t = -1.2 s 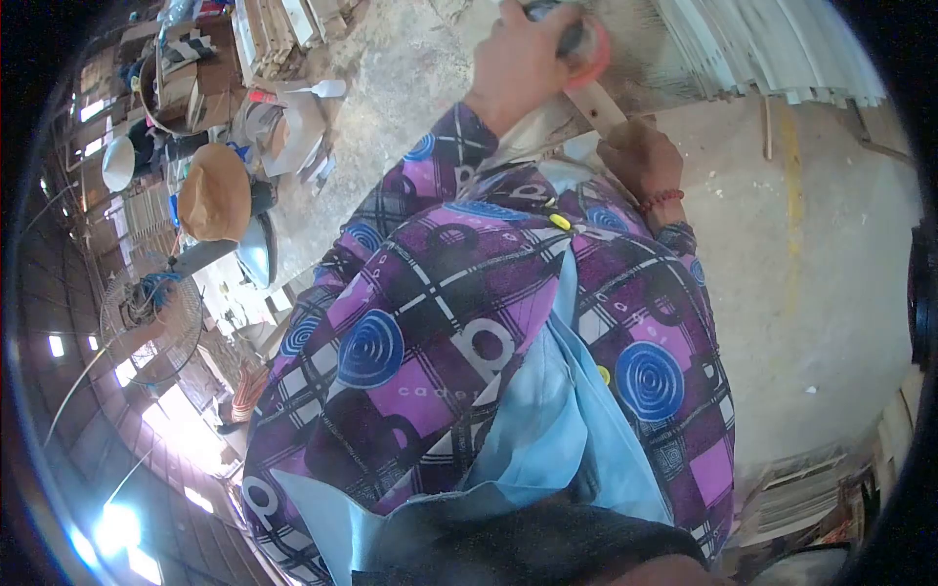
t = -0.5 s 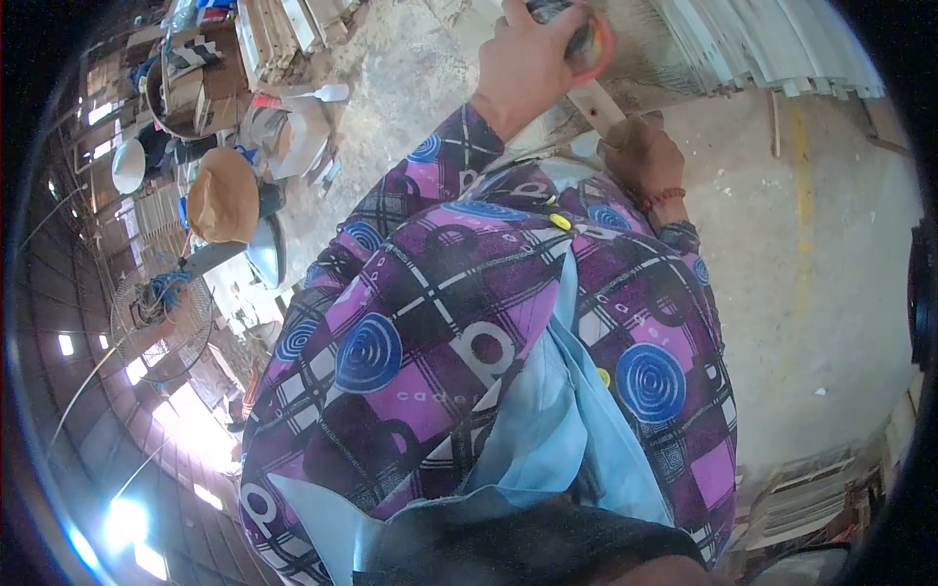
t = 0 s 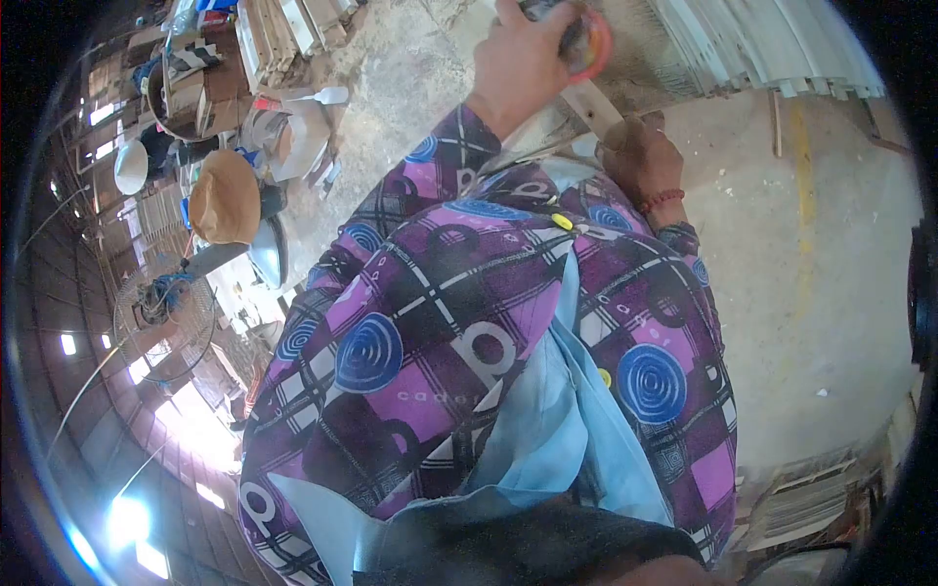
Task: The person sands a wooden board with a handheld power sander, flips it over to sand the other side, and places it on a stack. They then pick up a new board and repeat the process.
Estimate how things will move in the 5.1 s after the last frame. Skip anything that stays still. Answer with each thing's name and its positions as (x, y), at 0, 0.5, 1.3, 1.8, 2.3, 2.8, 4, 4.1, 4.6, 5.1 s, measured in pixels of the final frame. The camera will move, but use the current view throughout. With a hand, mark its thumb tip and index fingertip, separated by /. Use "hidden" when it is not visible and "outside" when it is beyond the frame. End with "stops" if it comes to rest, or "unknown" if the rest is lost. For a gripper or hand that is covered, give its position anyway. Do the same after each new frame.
handheld power sander with orange pad: (570, 32) (553, 24) (490, 17) outside (409, 62) (405, 83) (571, 58) (597, 69) (566, 39) (498, 14)
curved wooden board: (583, 92) (571, 92) (561, 80) (570, 72) (622, 73) outside (604, 63) (593, 48) (600, 69) (600, 60)
left hand: (584, 63)/(574, 6) (553, 48)/outside (500, 29)/outside (472, 6)/outside (411, 71)/(374, 36) (407, 95)/(367, 57) (580, 87)/(585, 39) (601, 95)/(612, 49) (579, 64)/(579, 18) (504, 26)/outside
right hand: (599, 148)/(615, 139) (599, 150)/(618, 138) (606, 158)/(626, 150) (614, 156)/(643, 146) (716, 163)/(737, 107) (517, 31)/outside (650, 150)/(668, 125) (648, 152)/(667, 125) (644, 157)/(668, 137) (654, 162)/(675, 132)

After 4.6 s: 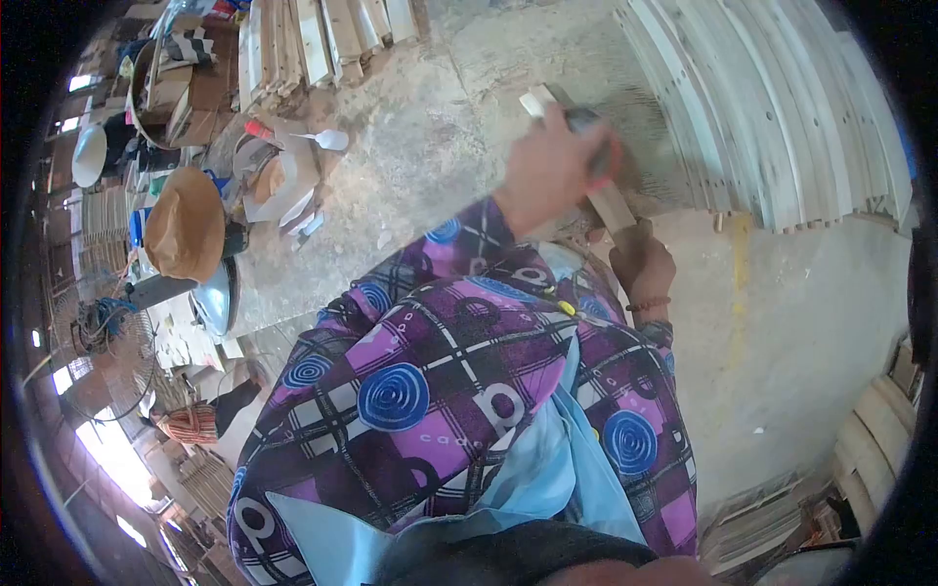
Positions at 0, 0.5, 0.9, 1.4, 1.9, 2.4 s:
handheld power sander with orange pad: (588, 146) (533, 109) (554, 125) (595, 134) (615, 172) (463, 69)
curved wooden board: (589, 164) (590, 155) (602, 156) (614, 169) (603, 149) (599, 147)
left hand: (593, 171)/(603, 131) (537, 121)/(538, 83) (549, 141)/(561, 101) (601, 148)/(601, 106) (619, 205)/(640, 163) (480, 64)/(466, 39)

